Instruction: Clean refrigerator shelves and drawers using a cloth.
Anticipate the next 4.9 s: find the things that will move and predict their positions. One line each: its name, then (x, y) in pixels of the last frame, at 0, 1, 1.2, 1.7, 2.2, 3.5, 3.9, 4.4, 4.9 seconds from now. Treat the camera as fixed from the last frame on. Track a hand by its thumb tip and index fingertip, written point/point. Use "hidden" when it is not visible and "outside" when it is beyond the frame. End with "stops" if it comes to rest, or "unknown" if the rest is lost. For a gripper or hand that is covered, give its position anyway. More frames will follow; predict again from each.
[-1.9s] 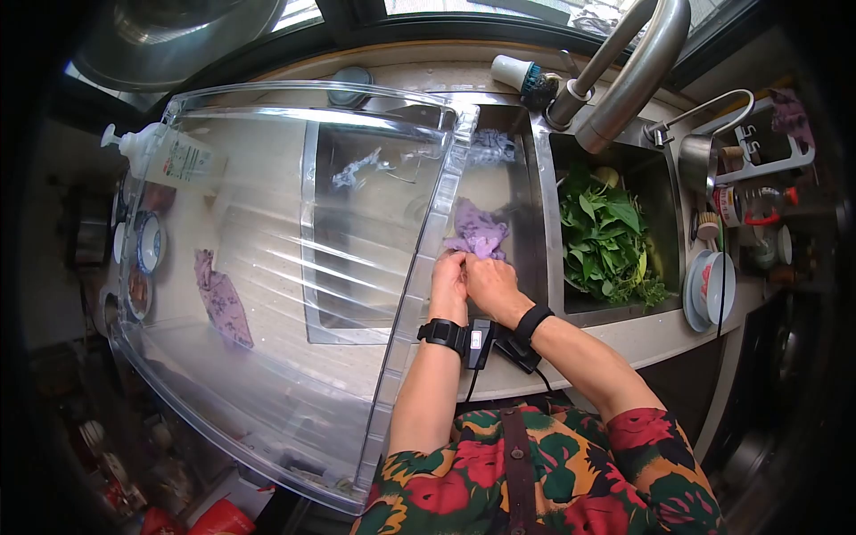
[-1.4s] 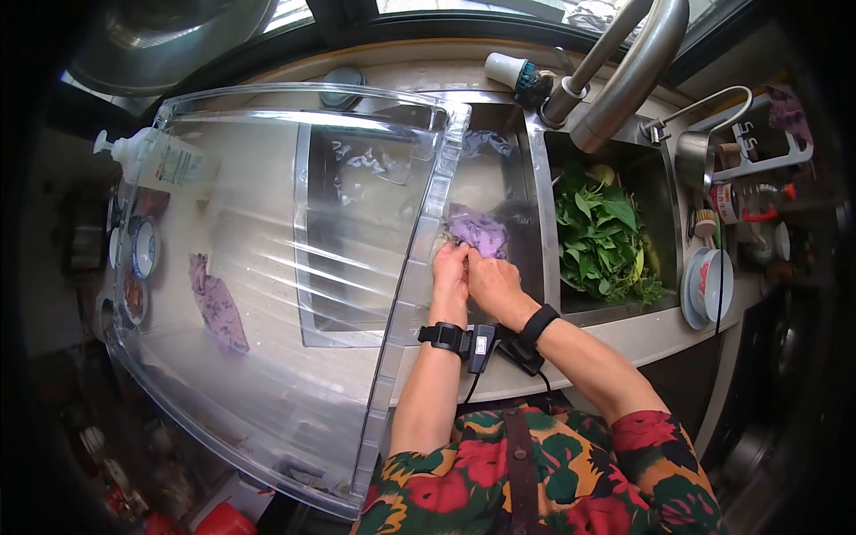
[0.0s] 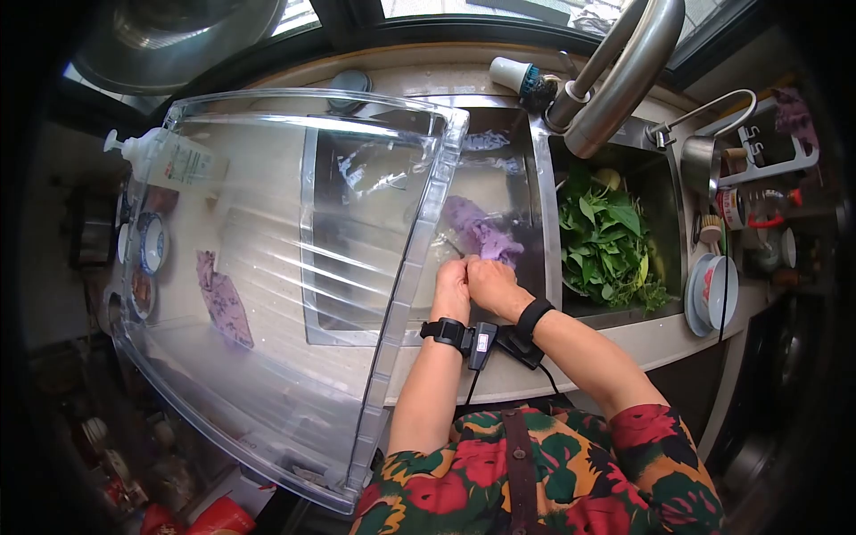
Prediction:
purple cleaning cloth: (483, 233) (476, 233) (475, 234) (478, 234) (476, 240) (485, 241) (442, 237) stops
black chopstick: (455, 249) (451, 240) (453, 242) (450, 245) (447, 247) (478, 246) (502, 251) (469, 253) (455, 251)
left hand: (470, 254)/(472, 252) (467, 248)/(465, 237) (471, 247)/(457, 235) (471, 253)/(454, 238) (463, 263)/(455, 248) (496, 253)/(486, 236) (489, 254)/(489, 247) (467, 249)/(474, 245) (473, 259)/(473, 251)
right hand: (470, 273)/(474, 267) (470, 263)/(473, 262) (471, 265)/(476, 263) (471, 266)/(472, 263) (465, 274)/(471, 271) (494, 277)/(503, 271) (531, 280)/(528, 272) (484, 269)/(486, 267) (475, 268)/(475, 266)

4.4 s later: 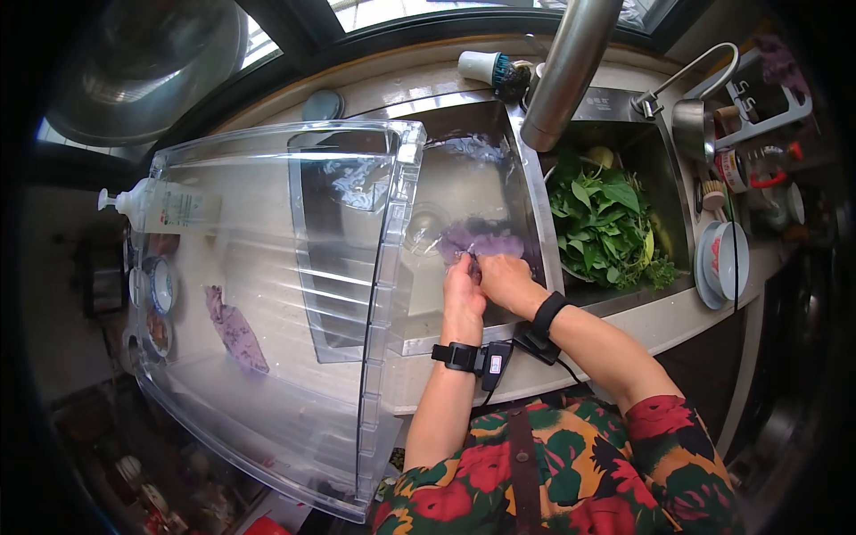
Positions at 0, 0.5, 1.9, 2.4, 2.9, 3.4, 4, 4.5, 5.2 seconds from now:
black chopstick: (467, 254) (452, 254) (452, 249) (461, 255) (493, 249) (486, 264) (502, 266) (617, 259) (761, 264)
left hand: (465, 250)/(472, 245) (473, 259)/(473, 250) (467, 254)/(462, 239) (466, 256)/(471, 253) (465, 261)/(451, 249) (463, 258)/(440, 245) (465, 256)/(446, 250) (473, 262)/(461, 253) (477, 271)/(463, 258)
right hand: (483, 269)/(485, 267) (474, 269)/(475, 267) (470, 269)/(471, 258) (479, 274)/(478, 267) (510, 271)/(511, 248) (507, 282)/(506, 262) (524, 284)/(521, 268) (610, 275)/(604, 266) (737, 272)/(740, 260)

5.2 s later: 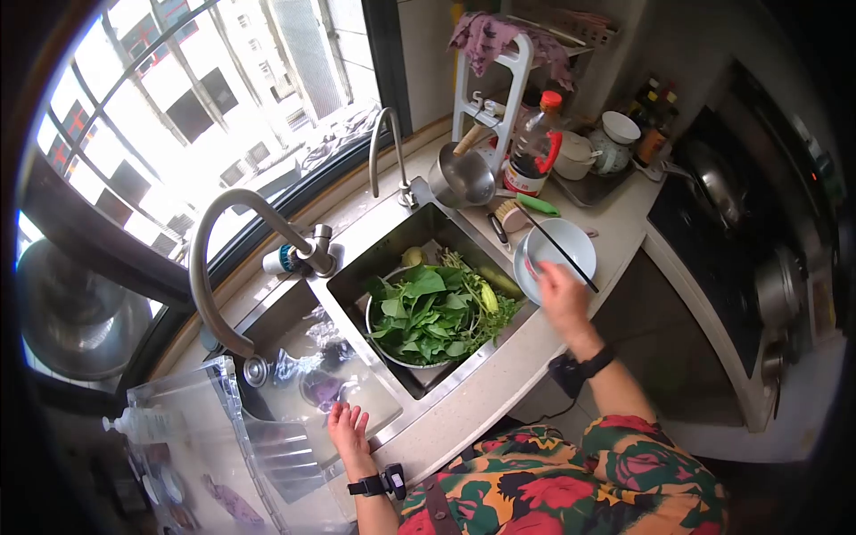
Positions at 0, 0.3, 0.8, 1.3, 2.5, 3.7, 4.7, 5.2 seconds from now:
clear plastic refrigerator drawer: (221, 461) (221, 461) (221, 461) (221, 461) (228, 474) (273, 439) (264, 442) (266, 445)
black chopstick: (532, 263) (564, 238) (555, 229) (564, 235) stops
left hand: (345, 404)/(338, 398) (349, 405)/(339, 398) (316, 492)/(296, 470) outside outside (235, 523)/(233, 523) (227, 516)/(232, 517) (228, 515)/(232, 513)
right hand: (546, 274)/(543, 261) (584, 255)/(580, 242) (565, 258)/(564, 240) (345, 409)/(332, 402) (276, 448)/(273, 392) (318, 218)/(323, 213) (256, 358)/(254, 341) (245, 358)/(239, 347)

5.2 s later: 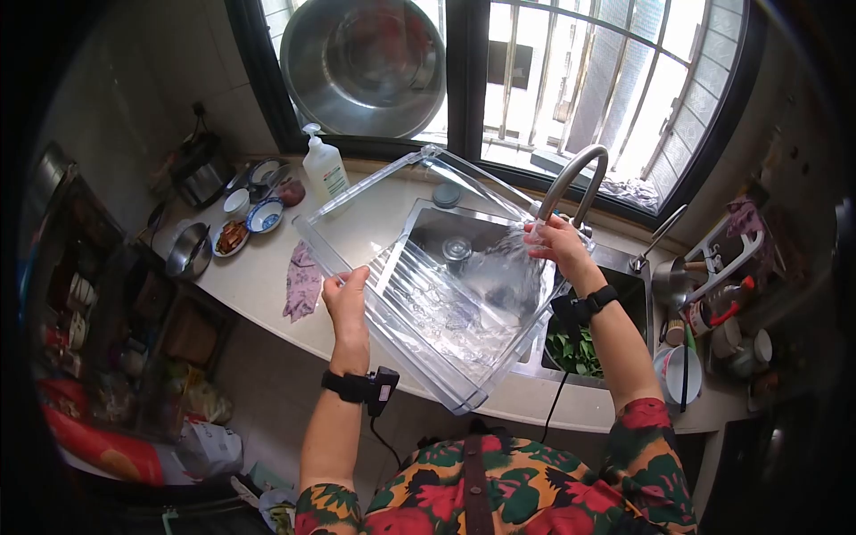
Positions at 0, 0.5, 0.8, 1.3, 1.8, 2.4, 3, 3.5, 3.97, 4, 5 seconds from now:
left hand: (363, 266)/(352, 271) (366, 264)/(353, 269) (363, 265)/(352, 270) (366, 261)/(355, 268) (371, 258)/(359, 263) (376, 253)/(361, 258) (377, 258)/(365, 261) (376, 258)/(366, 260) (364, 265)/(355, 263) stops
right hand: (538, 221)/(533, 214) (531, 224)/(525, 228) (546, 233)/(546, 236) (573, 256)/(581, 232) stops

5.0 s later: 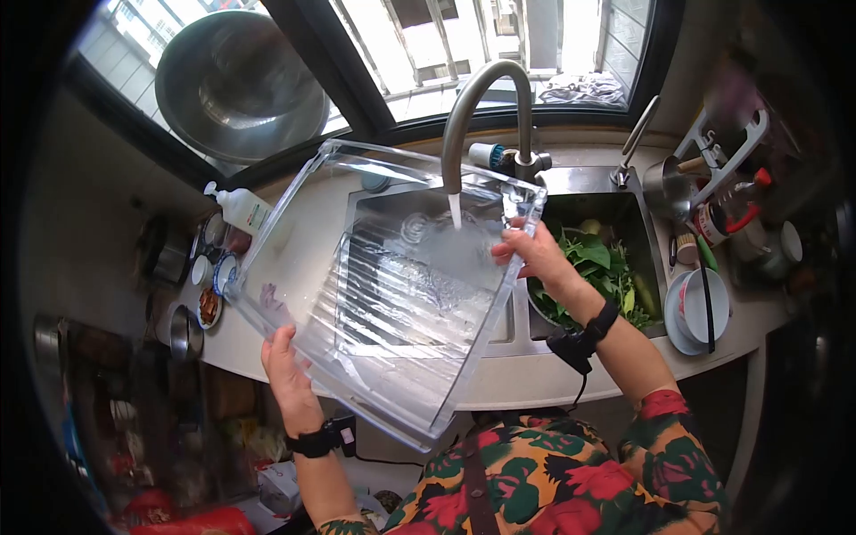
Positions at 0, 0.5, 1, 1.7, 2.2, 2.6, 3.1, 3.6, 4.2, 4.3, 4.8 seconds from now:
clear plastic refrigerator drawer: (385, 284) (374, 291) (355, 304) (326, 316) (321, 313) (336, 314) (334, 307) stops
purple cleaning cloth: hidden hidden hidden (449, 274) (433, 281) (444, 256) (468, 279) (467, 293) (470, 287) (471, 286) (466, 276)
left hand: (285, 329)/(283, 322) (288, 352)/(278, 331) (280, 344)/(270, 328) (249, 359)/(245, 344) (240, 361)/(236, 345) (229, 359)/(232, 344) (269, 419)/(250, 391) (468, 286)/(474, 277) (454, 269)/(467, 262) (463, 273)/(466, 267) (489, 289)/(478, 285)
right hand: (505, 229)/(508, 223) (553, 168)/(536, 187) (527, 127)/(531, 126) (470, 250)/(467, 248) (447, 296)/(446, 295) (460, 229)/(459, 236) (467, 252)/(466, 259) (478, 252)/(475, 258) (460, 262)/(455, 259) (460, 262)/(451, 255) (465, 276)/(457, 277)

